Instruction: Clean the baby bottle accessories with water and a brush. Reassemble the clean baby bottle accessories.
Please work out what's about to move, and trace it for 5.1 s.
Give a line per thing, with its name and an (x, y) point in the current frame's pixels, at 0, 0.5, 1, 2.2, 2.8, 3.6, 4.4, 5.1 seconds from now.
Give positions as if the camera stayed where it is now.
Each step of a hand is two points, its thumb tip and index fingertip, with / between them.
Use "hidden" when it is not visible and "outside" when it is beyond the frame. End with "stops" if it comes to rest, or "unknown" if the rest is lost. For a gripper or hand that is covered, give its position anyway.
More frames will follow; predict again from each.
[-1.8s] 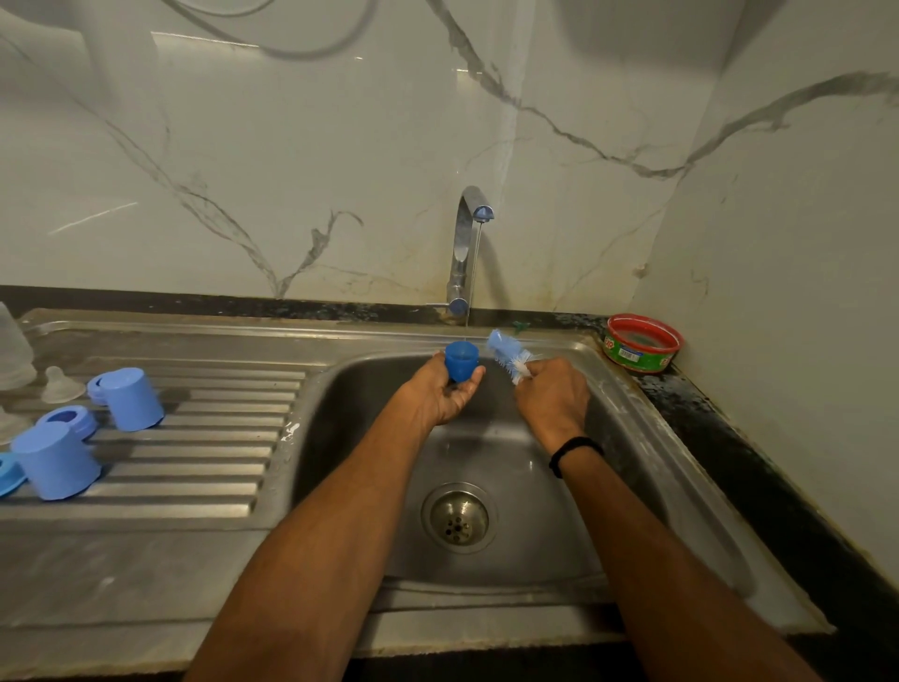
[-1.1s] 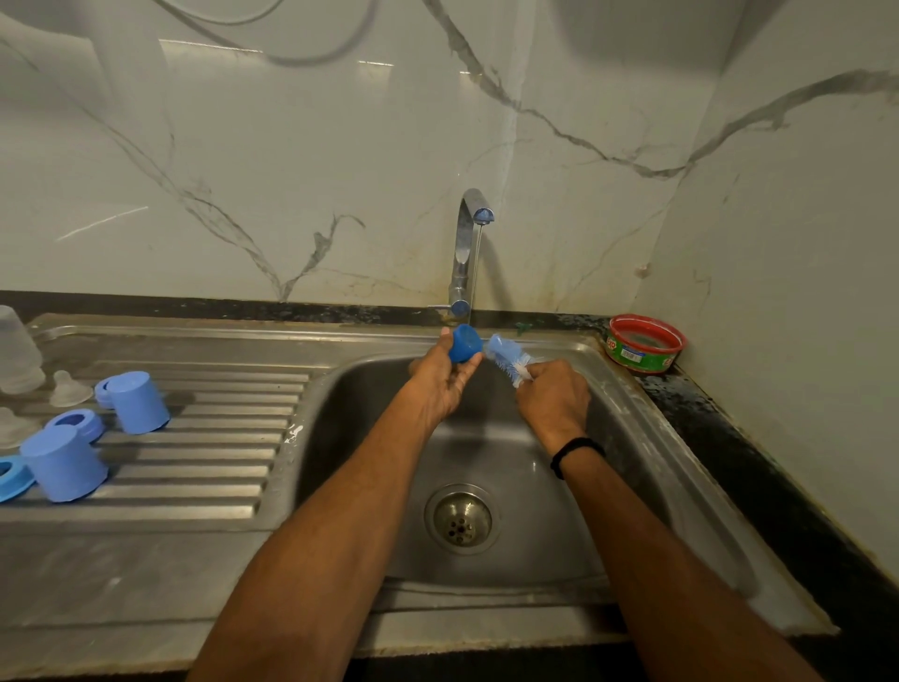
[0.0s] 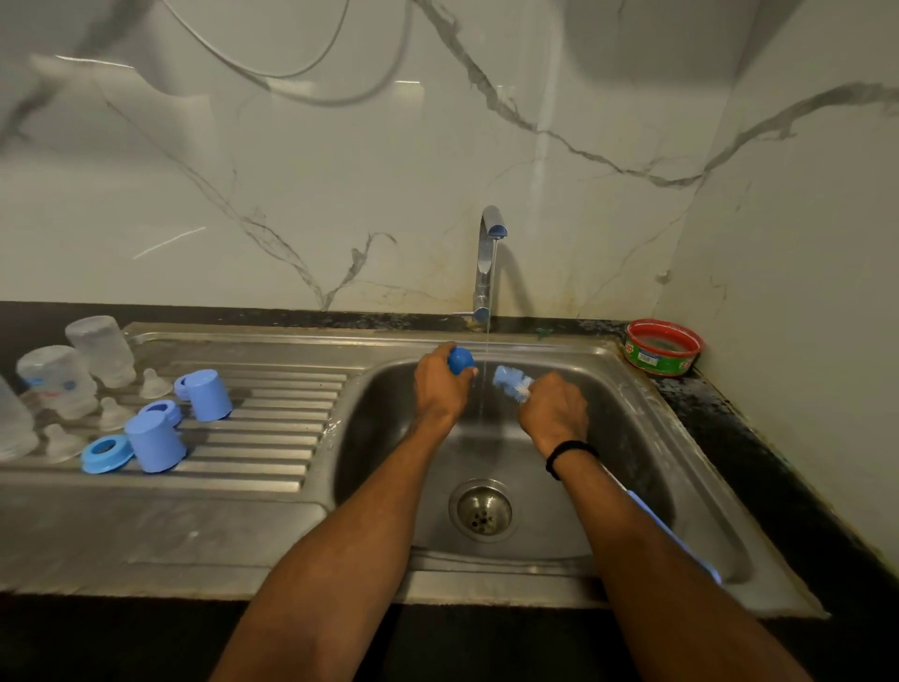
dark blue bottle cap: (461, 360) (428, 376) (389, 375) (241, 382) (241, 372) stops
blue and white bottle brush: (520, 385) (481, 384) (449, 381) (353, 358) (464, 365) (577, 401) (700, 409) (697, 407)
left hand: (472, 371)/(452, 347) (438, 394)/(415, 366) (399, 387)/(374, 363) (257, 359)/(233, 335) (407, 401)/(396, 387) (481, 422)/(471, 407) (520, 421)/(508, 409) (509, 418)/(498, 407)
right hand: (524, 401)/(538, 395) (486, 405)/(499, 396) (440, 393)/(452, 400) (361, 372)/(361, 382) (475, 406)/(472, 400) (595, 434)/(597, 434) (700, 454)/(712, 432) (692, 444)/(711, 420)

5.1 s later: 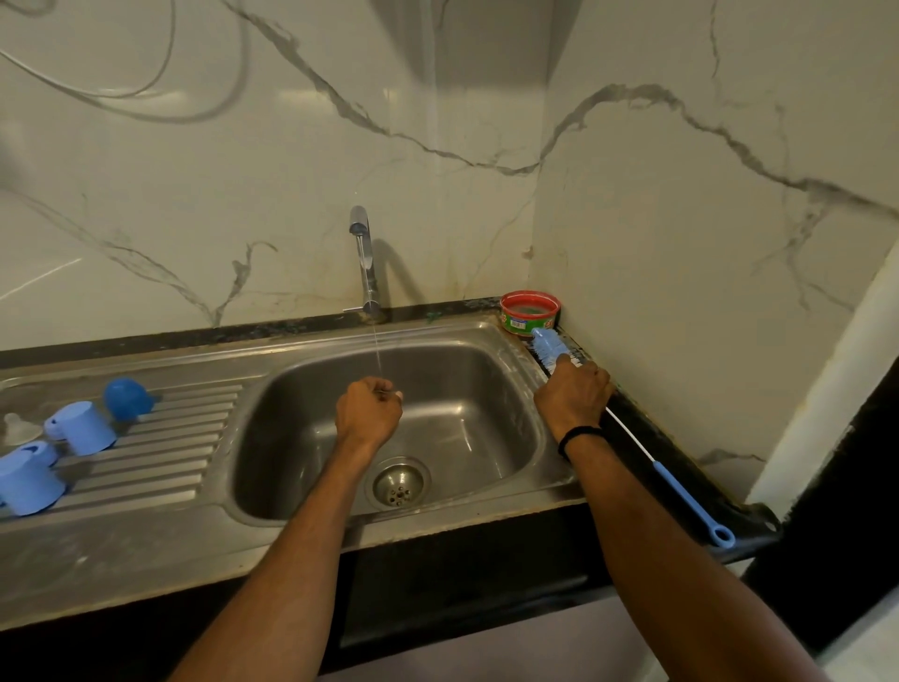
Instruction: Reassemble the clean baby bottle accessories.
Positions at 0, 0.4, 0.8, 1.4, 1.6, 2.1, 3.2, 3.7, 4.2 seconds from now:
blue and white bottle brush: (558, 357) (559, 356) (554, 352) (593, 382) stops
left hand: (396, 393)/(388, 386) (392, 395)/(384, 388) (389, 394)/(383, 388) (371, 383)/(367, 372) (351, 383)/(349, 374) (330, 359)/(319, 350) (335, 343)/(328, 330) (311, 351)/(303, 332) (227, 381)/(220, 359)
right hand: (549, 386)/(563, 365) (551, 389)/(563, 368) (556, 369)/(566, 356) (466, 355)/(465, 376) (428, 338)/(440, 358) (365, 315)/(387, 312) (361, 291)/(373, 318) (370, 304)/(379, 330) (276, 334)/(294, 367)

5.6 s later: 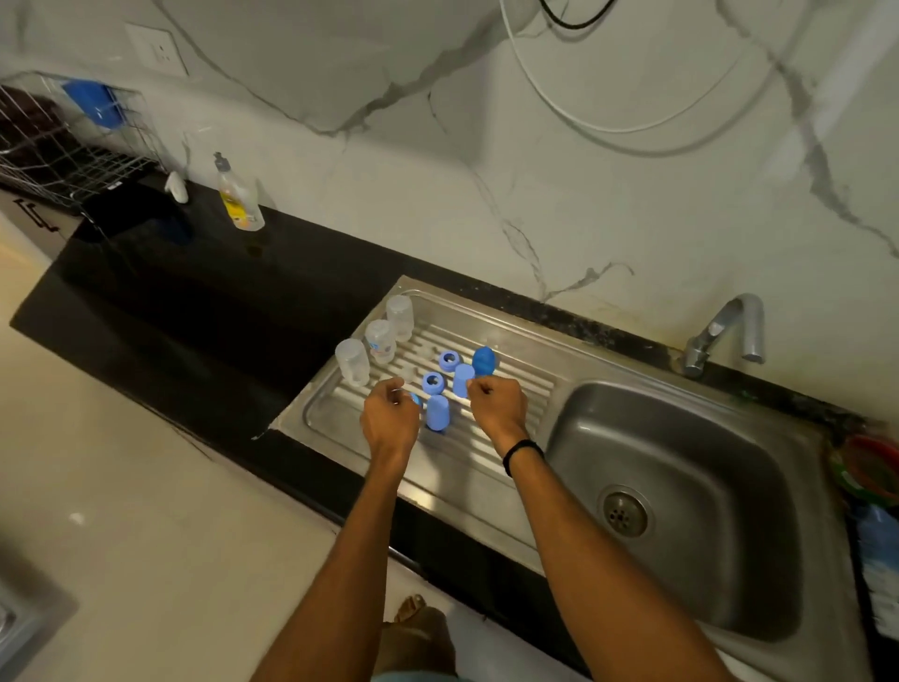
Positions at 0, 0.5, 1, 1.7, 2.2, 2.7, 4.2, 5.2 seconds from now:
bright blue screw ring: (417, 401) (417, 401) (417, 401) (417, 401) (400, 399) (424, 357) (554, 425) (547, 381)
clear silicone nipple: (385, 385) (385, 385) (385, 385) (385, 385) (388, 386) (393, 372) hidden (512, 361)
left hand: (403, 398)/(400, 385) (391, 385)/(396, 388) (367, 382)/(363, 375) (377, 387)/(368, 374) (376, 384)/(384, 371) (388, 361)/(385, 362) (465, 389)/(475, 388) (499, 355)/(504, 360)
right hand: (479, 389)/(488, 406) (466, 370)/(470, 383) (449, 357)/(452, 371) (424, 370)/(426, 376) (416, 391)/(417, 393) (421, 358)/(431, 359) (541, 404)/(545, 413) (542, 366)/(546, 373)

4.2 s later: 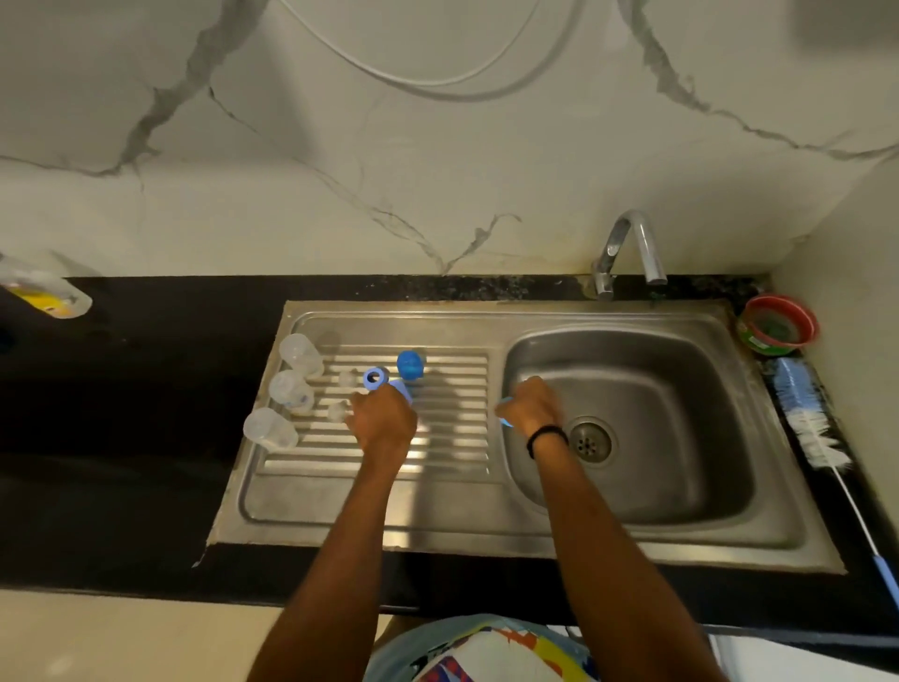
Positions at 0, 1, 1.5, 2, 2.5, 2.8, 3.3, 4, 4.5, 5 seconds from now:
bright blue screw ring: (504, 415) (481, 379) (478, 356) (462, 342) (433, 356) (404, 373) (399, 355) (389, 364) stops
clear silicone nipple: hidden (438, 370) (449, 368) (418, 348) (407, 354) (404, 354) (407, 370) (397, 363) stops
left hand: (404, 423)/(413, 421) (423, 374)/(431, 376) (424, 377)/(421, 384) (408, 350)/(414, 356) (396, 350)/(404, 360) (384, 346)/(403, 357) (397, 364)/(397, 370) (385, 365)/(382, 357) (384, 374)/(379, 351) (388, 368)/(380, 354)
right hand: (485, 403)/(492, 408) (471, 368)/(477, 371) (472, 362)/(478, 366) (469, 330)/(452, 344) (435, 345)/(424, 354) (405, 359)/(408, 359) (415, 341)/(399, 353) (399, 359)/(399, 361) (409, 349)/(400, 360) (394, 363)/(400, 350)

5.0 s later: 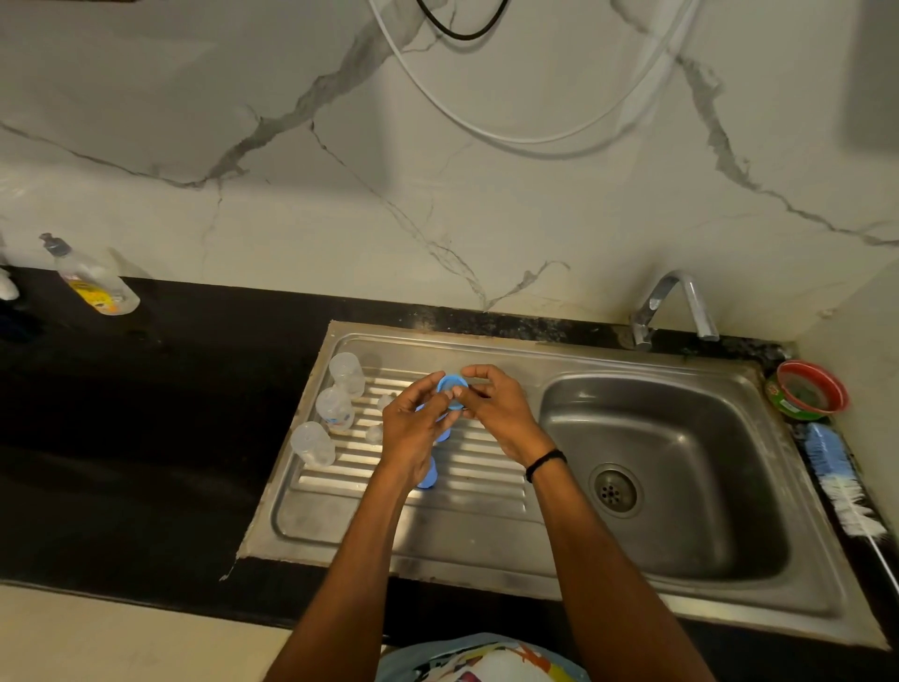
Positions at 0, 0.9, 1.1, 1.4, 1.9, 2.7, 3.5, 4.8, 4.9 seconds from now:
bright blue screw ring: (452, 391) (446, 399) (439, 402) (434, 405) (434, 406) (433, 402) (428, 418) (401, 414) (399, 414)
clear silicone nipple: (454, 392) (446, 400) (441, 402) (445, 405) (444, 403) (442, 399) (439, 415) hidden hidden
left hand: (451, 394)/(442, 380) (443, 400)/(442, 386) (436, 403)/(436, 389) (428, 396)/(437, 390) (433, 394)/(438, 396) (430, 397)/(433, 394) (417, 399)/(437, 418) (298, 422)/(299, 421) (295, 424)/(295, 423)
right hand: (455, 390)/(459, 378) (450, 396)/(448, 392) (457, 394)/(445, 391) (446, 403)/(442, 408) (459, 398)/(456, 398) (455, 397)/(455, 397) (426, 425)/(429, 405) (405, 405)/(398, 401) (404, 405)/(396, 402)

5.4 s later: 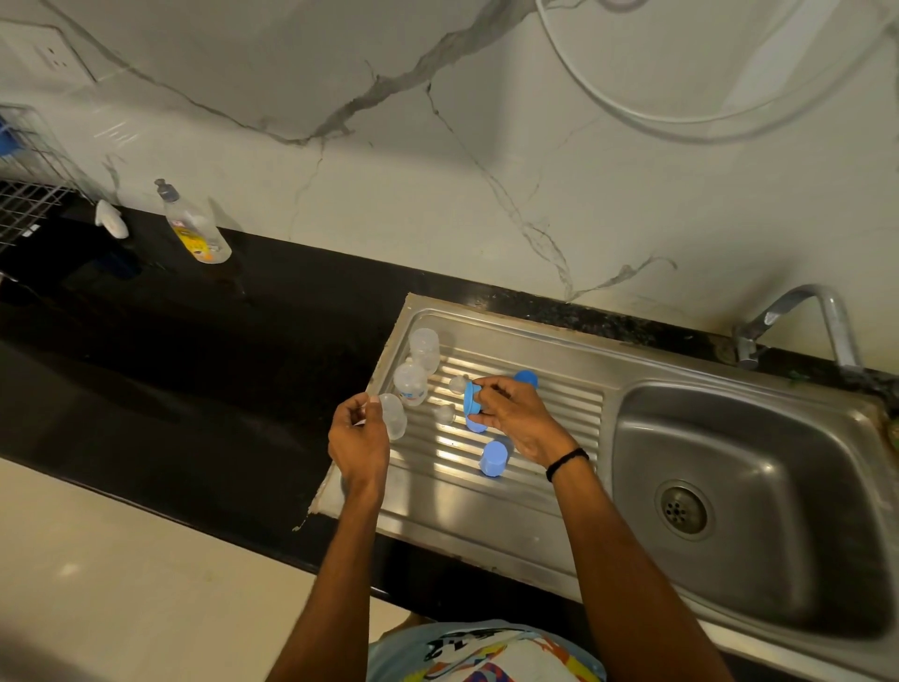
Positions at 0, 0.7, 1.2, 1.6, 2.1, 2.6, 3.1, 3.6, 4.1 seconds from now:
bright blue screw ring: (472, 404) (464, 399) (465, 405) (468, 406) (473, 408) (545, 383) (610, 444) (620, 406) (647, 369)
clear silicone nipple: hidden hidden hidden hidden hidden (560, 385) (593, 380) (634, 374) (676, 368)
clear baby bottle: (389, 416) (388, 415) (387, 413) (386, 415) (386, 408) (457, 389) (519, 398) (518, 378) (542, 352)
left hand: (374, 402)/(367, 398) (375, 400)/(363, 394) (416, 426)/(371, 397) (407, 426)/(378, 402) (398, 406)/(376, 394) (459, 379)/(439, 368) (518, 375)/(504, 373) (515, 363)/(500, 355) (521, 340)/(515, 335)
right hand: (479, 392)/(471, 388) (471, 391)/(463, 387) (470, 395)/(463, 391) (473, 397)/(467, 394) (475, 404)/(471, 396) (549, 376)/(542, 366) (607, 410)/(606, 421) (620, 395)/(611, 391) (668, 364)/(646, 357)

